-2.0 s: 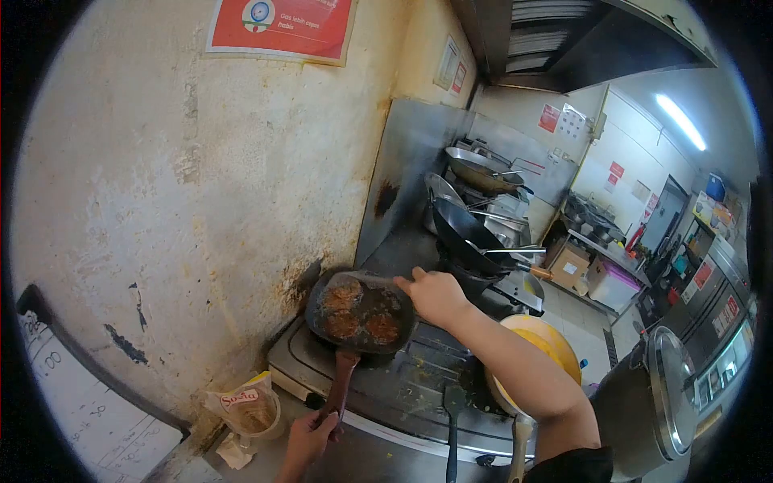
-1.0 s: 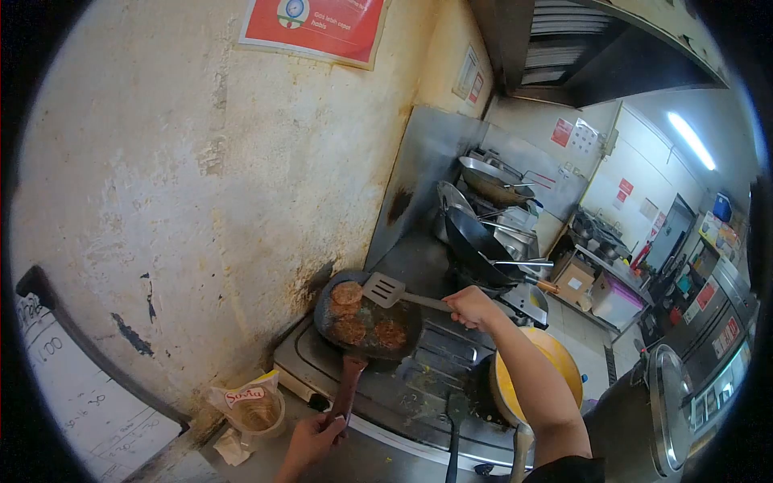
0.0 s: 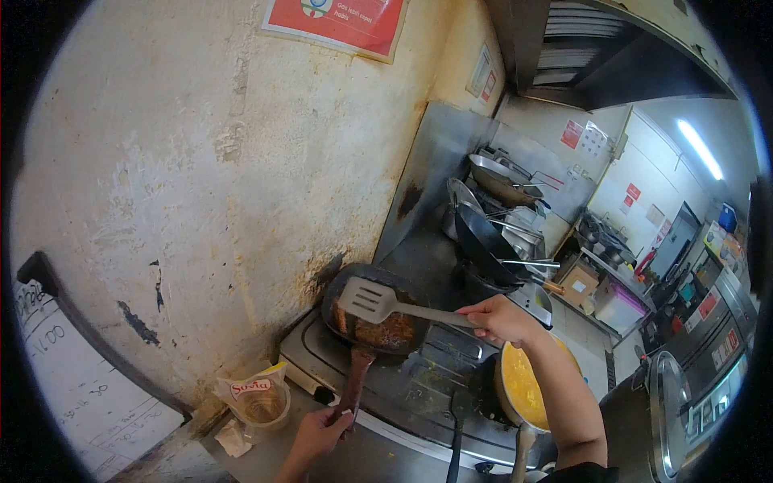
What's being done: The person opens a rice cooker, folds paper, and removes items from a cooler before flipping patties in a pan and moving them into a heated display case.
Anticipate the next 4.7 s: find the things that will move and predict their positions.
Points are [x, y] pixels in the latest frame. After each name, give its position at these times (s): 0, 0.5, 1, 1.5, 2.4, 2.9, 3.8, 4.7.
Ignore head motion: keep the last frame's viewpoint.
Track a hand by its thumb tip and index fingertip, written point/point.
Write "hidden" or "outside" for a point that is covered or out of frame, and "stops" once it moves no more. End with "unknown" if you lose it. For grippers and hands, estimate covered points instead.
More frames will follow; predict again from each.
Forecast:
gray slotted spatula: [384, 304] [361, 297] [378, 290] [397, 281] [416, 326] [389, 326] [390, 300] [410, 297]
browned meat patty: [341, 318] [338, 319] [354, 307] [358, 298] stops
browned meat patty: [371, 332] [371, 332] [371, 332] [371, 332] [366, 336] [334, 317] [324, 308] [343, 325]
right hand: [469, 318]/[457, 317] [433, 328]/[424, 315] [434, 328]/[425, 308] [452, 309]/[442, 293] [483, 350]/[473, 340] [459, 331]/[449, 331] [462, 308]/[452, 308] [481, 328]/[465, 306]

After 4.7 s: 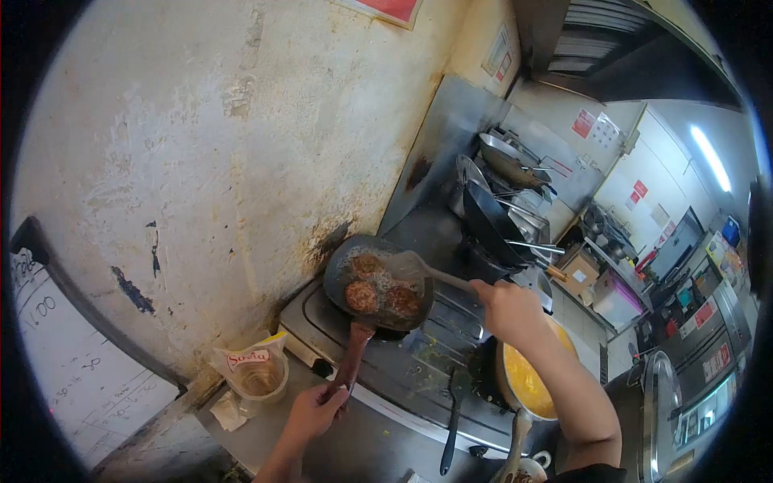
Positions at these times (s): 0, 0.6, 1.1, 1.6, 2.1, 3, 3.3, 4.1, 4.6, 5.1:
gray slotted spatula: [418, 269] [432, 297] [415, 285] [392, 291] [395, 300] [443, 268] [438, 284] [421, 300] [397, 268] [395, 273]
browned meat patty: [402, 301] [387, 311] [368, 303] [358, 310] [382, 309] [386, 304] [386, 304] [379, 290] [355, 278] [354, 282]
left hand: [344, 393]/[346, 397] [345, 393]/[346, 402] [347, 391]/[349, 400] [348, 393]/[347, 400] [347, 393]/[347, 401] [328, 380]/[313, 380] [318, 376]/[320, 386] [344, 387]/[337, 375] [346, 389]/[337, 378] [350, 390]/[340, 380]
right hand: [489, 306]/[474, 282] [502, 302]/[494, 297] [499, 298]/[487, 295] [479, 310]/[466, 296] [477, 339]/[462, 321] [511, 305]/[502, 289] [495, 302]/[488, 295] [493, 310]/[481, 311] [457, 279]/[451, 274] [452, 284]/[447, 284]

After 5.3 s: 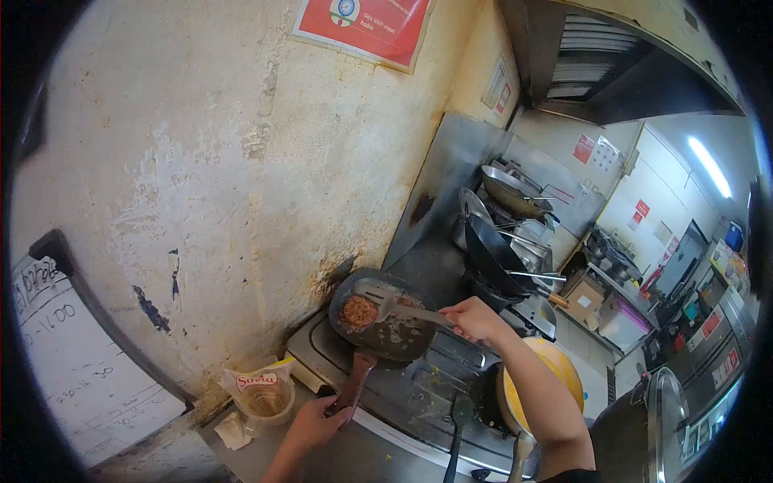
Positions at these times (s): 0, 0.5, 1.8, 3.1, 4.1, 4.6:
gray slotted spatula: [394, 307] [405, 292] [392, 320] [387, 329] [390, 334] [391, 335]
right hand: [449, 320]/[441, 316] [465, 318]/[455, 306] [460, 331]/[450, 330] [451, 346]/[443, 339] stops

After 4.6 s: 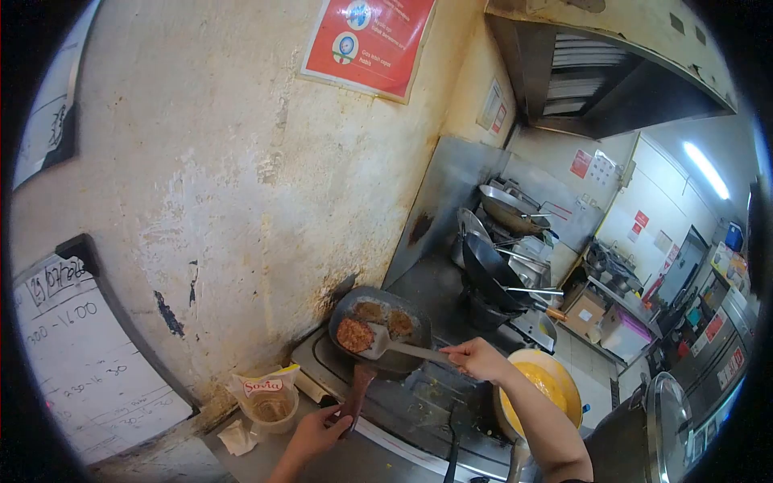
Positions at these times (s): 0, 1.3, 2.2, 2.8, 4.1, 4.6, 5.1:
gray slotted spatula: [390, 345] outside hidden hidden hidden hidden outside
square frying pan with brown handle: [379, 330] [387, 346] stops
browned meat patty: [354, 336] outside hidden hidden hidden hidden hidden
right hand: [450, 358]/[440, 353] outside unknown

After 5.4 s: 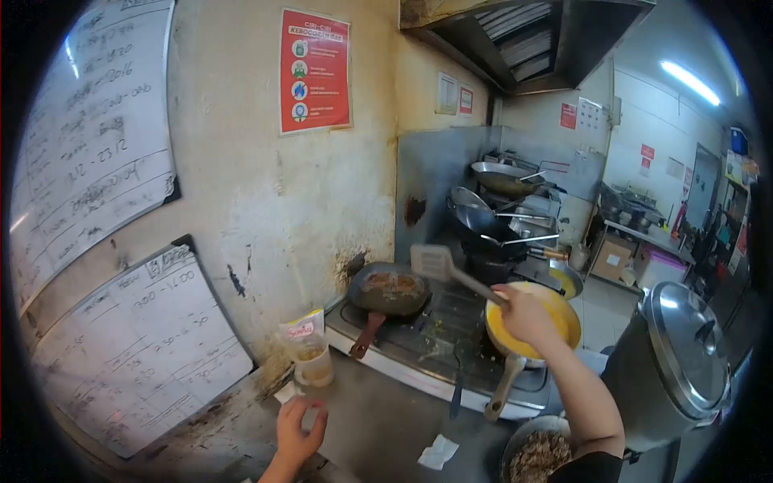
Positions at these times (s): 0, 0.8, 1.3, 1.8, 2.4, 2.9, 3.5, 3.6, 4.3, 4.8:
gray slotted spatula: [447, 270] [423, 260] [403, 282] [394, 273] [388, 289] [389, 281] [360, 263] [360, 263] [384, 265] [409, 264]
square frying pan with brown handle: [389, 291] [386, 276] [384, 278] [380, 277] [374, 281] [374, 284] [379, 283] stops
browned meat patty: [406, 285] [406, 285] [369, 293] [366, 288] [360, 287] stops
left hand: [325, 413]/[320, 404] [364, 341]/[367, 349] stops
right hand: [502, 309]/[497, 292] [453, 270]/[452, 266] [447, 277]/[439, 279] [443, 270]/[434, 271] [433, 280]/[427, 282] [440, 276]/[433, 277] [409, 264]/[398, 259] [411, 268]/[399, 262] [431, 274]/[415, 266] [449, 267]/[442, 262]

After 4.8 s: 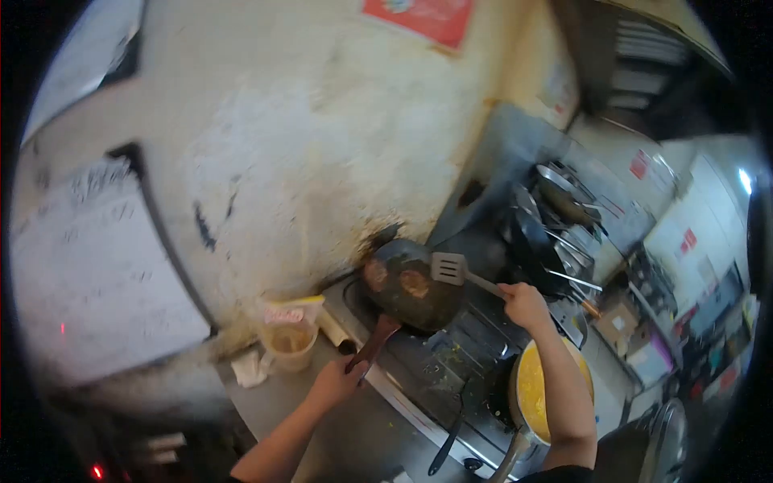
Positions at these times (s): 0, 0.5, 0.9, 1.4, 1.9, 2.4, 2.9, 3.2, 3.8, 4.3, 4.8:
gray slotted spatula: [459, 273] [428, 304] [426, 283] [383, 259] [427, 263] [445, 273] [449, 297] [440, 309] [417, 298] stops
browned meat patty: [376, 274] [381, 286] [380, 278] [373, 280] [398, 294] [398, 294] [395, 297] [390, 294] [385, 285] stops
left hand: [366, 365]/[362, 369] [377, 369]/[374, 370] [378, 370]/[374, 375] [361, 359]/[358, 364] [344, 355]/[342, 358] [351, 359]/[344, 344] [367, 370]/[364, 358] [369, 373]/[367, 364] [371, 375]/[368, 376] [371, 373]/[368, 376] [365, 372]/[364, 372]
right hand: [509, 300]/[501, 288] [492, 321]/[485, 317] [491, 306]/[485, 299] [466, 297]/[449, 281] [512, 315]/[494, 296] [506, 304]/[496, 293] [507, 314]/[497, 308] [504, 319]/[493, 317] [472, 317]/[460, 311] [472, 323]/[464, 312] [470, 323]/[462, 312]

